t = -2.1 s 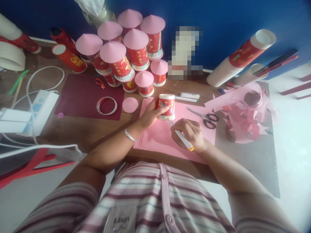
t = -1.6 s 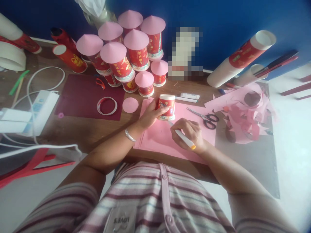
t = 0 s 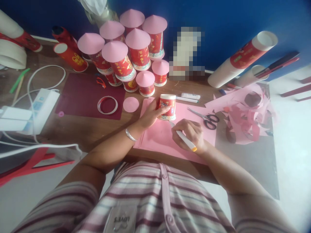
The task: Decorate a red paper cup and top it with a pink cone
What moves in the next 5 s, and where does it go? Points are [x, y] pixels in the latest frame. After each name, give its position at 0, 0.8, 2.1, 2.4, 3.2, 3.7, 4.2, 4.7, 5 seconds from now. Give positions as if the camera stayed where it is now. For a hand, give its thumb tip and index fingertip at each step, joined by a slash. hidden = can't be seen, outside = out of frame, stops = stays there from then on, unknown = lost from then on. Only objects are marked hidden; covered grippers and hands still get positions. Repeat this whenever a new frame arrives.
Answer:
white craft knife with yellow end: [185, 138] [183, 136] [189, 126] [185, 122] [185, 127] [188, 125] [188, 135] [183, 136] [182, 136]
left hand: [170, 107]/[170, 101] [170, 107]/[170, 101] [163, 101]/[165, 100] [162, 103]/[166, 100] [167, 103]/[167, 100] [164, 99]/[165, 96] [166, 101]/[167, 99] [167, 103]/[169, 100] [168, 104]/[169, 100]
right hand: [177, 129]/[176, 133] [176, 128]/[174, 131] [182, 120]/[178, 120] [176, 118]/[176, 117] [174, 124]/[173, 116] [179, 123]/[177, 111] [176, 125]/[177, 124] [174, 126]/[174, 127] [174, 125]/[173, 126]

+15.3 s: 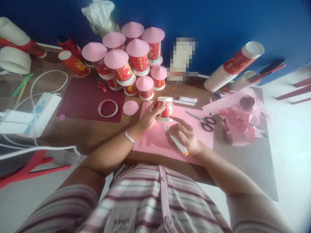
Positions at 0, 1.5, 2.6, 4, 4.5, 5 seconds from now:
right hand: [168, 133]/[165, 135] [172, 130]/[170, 132] stops

